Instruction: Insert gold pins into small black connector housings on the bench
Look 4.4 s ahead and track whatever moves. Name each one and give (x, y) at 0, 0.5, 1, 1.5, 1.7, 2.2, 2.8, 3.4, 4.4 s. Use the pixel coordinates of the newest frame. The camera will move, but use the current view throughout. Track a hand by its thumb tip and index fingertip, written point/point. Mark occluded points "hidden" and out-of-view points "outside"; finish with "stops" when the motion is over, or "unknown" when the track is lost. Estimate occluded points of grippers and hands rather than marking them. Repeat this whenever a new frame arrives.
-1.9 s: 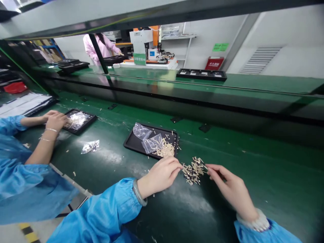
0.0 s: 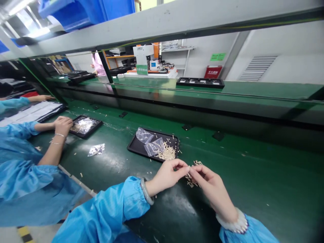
small gold pin: (190, 167) (173, 159) (171, 156) (170, 153) (169, 153) (170, 155) (169, 157) (174, 153) (170, 157)
left hand: (189, 168)/(189, 170) (171, 161)/(175, 162) (170, 156)/(171, 159) (169, 156)/(170, 158) (168, 155)/(170, 157) (169, 155)/(170, 158) (168, 157)/(172, 159) (166, 155)/(168, 158) (168, 159)/(170, 162)
right hand: (190, 169)/(190, 173) (176, 161)/(171, 160) (177, 153)/(176, 154) (176, 153)/(171, 152) (171, 155)/(170, 155) (171, 155)/(173, 156) (172, 159)/(169, 158) (176, 154)/(175, 155) (171, 157)/(170, 156)

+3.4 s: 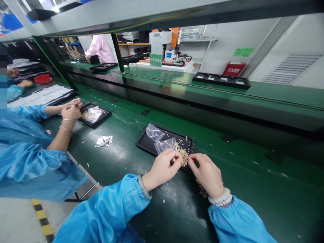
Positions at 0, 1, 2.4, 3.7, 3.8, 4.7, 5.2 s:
left hand: (180, 158)/(182, 162) (182, 163)/(184, 167) (186, 172)/(186, 172) (199, 180)/(195, 180) (200, 181)/(196, 180) (205, 185)/(207, 185) (207, 177)/(205, 183)
right hand: (190, 158)/(188, 159) (187, 162)/(184, 160) (194, 162)/(193, 161) (215, 175)/(210, 170) (217, 180)/(211, 175) (214, 189)/(211, 199) (215, 188)/(211, 184)

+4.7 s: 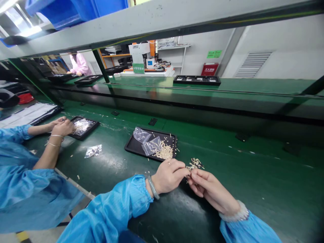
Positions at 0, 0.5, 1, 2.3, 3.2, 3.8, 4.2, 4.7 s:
small gold pin: (189, 173) (188, 168) (181, 166) (163, 152) (163, 149) (163, 151) (163, 152) (169, 148)
left hand: (185, 173)/(188, 173) (185, 165)/(186, 171) (181, 165)/(182, 169) (162, 154)/(165, 156) stops
right hand: (190, 174)/(191, 183) (193, 174)/(190, 171) (186, 173)/(182, 169) (165, 155)/(163, 154) (171, 152)/(166, 150) (165, 153)/(163, 152) (166, 155)/(163, 154) (170, 148)/(172, 150)

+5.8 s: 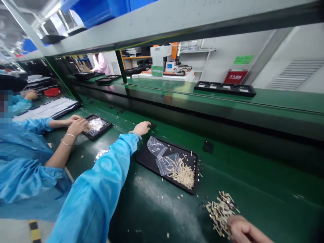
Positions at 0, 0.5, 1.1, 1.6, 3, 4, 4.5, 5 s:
flat black connector housing: (152, 126) (154, 118) outside (204, 227) (203, 225) (199, 219) (198, 218) (200, 220)
left hand: (150, 128)/(153, 125) (155, 119)/(157, 117) (202, 213)/(202, 194) (197, 201)/(191, 191) (199, 205)/(196, 198) (189, 196)/(192, 200) (189, 201)/(193, 203) (191, 206)/(193, 208)

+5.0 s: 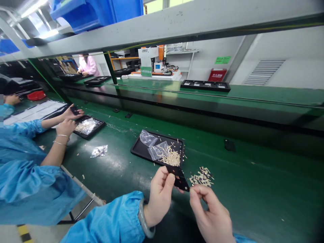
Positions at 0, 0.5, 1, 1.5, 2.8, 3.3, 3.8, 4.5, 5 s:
flat black connector housing: (178, 178) (178, 177) (177, 172) (184, 177) (184, 182) (185, 166) (226, 144) stops
left hand: (174, 173)/(176, 176) (173, 173)/(175, 174) (176, 167)/(177, 169) (179, 170)/(185, 169) (177, 180)/(184, 182) (181, 179)/(188, 170) (183, 181)/(185, 178) (209, 196)/(206, 188) (207, 180)/(207, 181)
right hand: (192, 191)/(190, 192) (192, 194)/(188, 193) (193, 199)/(186, 197) (194, 184)/(189, 183) (188, 186)/(190, 191) (195, 169)/(192, 170) (216, 161)/(213, 159) (220, 173)/(219, 177) (211, 181)/(208, 181)

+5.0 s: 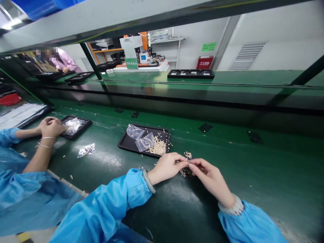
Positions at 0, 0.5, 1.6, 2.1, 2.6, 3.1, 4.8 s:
flat black connector housing: (119, 111) (119, 111) (119, 111) (119, 111) (119, 111) (119, 111) (137, 104)
small gold pin: (188, 162) (176, 162) (157, 145) (156, 151) (165, 143) (158, 149) hidden
left hand: (188, 163)/(188, 164) (174, 162)/(177, 164) (155, 148)/(156, 151) (155, 152)/(157, 152) (154, 152)/(156, 154) (154, 150)/(156, 153) (141, 106)/(141, 104)
right hand: (190, 164)/(189, 164) (178, 164)/(177, 163) (162, 147)/(158, 145) (158, 152)/(157, 151) (165, 144)/(166, 147) (159, 149)/(158, 150) (182, 183)/(187, 189)

